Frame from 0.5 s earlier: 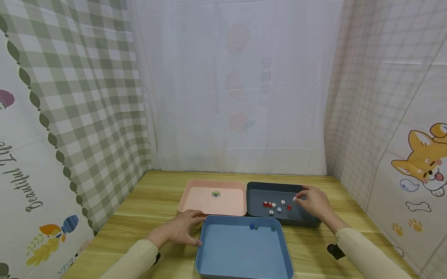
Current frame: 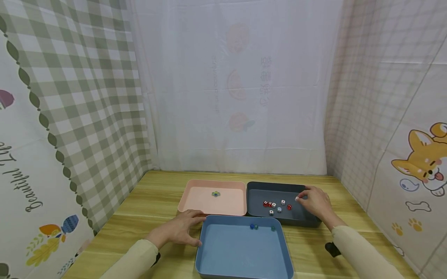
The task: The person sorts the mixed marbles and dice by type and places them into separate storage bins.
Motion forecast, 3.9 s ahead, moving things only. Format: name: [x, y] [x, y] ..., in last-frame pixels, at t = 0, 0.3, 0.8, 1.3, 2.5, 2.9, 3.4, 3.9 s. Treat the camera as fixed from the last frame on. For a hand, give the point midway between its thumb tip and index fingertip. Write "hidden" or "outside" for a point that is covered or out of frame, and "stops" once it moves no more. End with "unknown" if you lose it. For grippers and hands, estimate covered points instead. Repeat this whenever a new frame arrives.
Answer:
right hand: [304, 202] [304, 201] [300, 202] [298, 200] [301, 200] [297, 200] [291, 204] [287, 212]

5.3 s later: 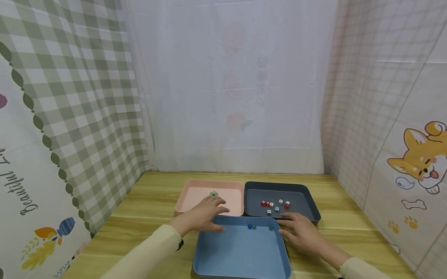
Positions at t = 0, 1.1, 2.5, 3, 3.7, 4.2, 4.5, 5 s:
blue marble: [250, 227] [250, 226] [228, 195] [209, 190] [211, 194] stops
left hand: [231, 223] [254, 230] [232, 199] [212, 191] [210, 191] [208, 190] [209, 187] [216, 185]

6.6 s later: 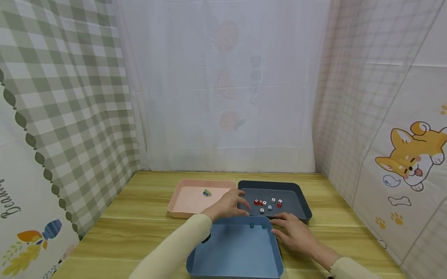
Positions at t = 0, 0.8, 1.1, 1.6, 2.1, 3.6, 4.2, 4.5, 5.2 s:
teal marble: [251, 226] [251, 226] [251, 227] [251, 225] [238, 203] [204, 193] stops
left hand: [254, 214] [256, 228] [256, 231] [256, 228] [242, 205] [207, 190] [213, 187] [220, 188] [248, 203]

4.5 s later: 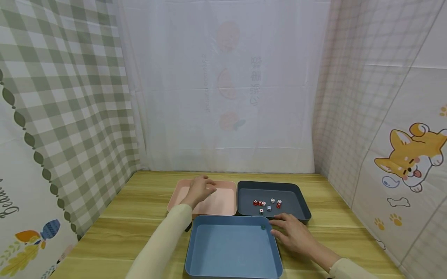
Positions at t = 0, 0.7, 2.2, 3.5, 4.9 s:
green marble: [263, 227] [263, 227] [264, 228] [228, 199] [205, 193]
left hand: [220, 188] [247, 203] [269, 232] [233, 201] [209, 196]

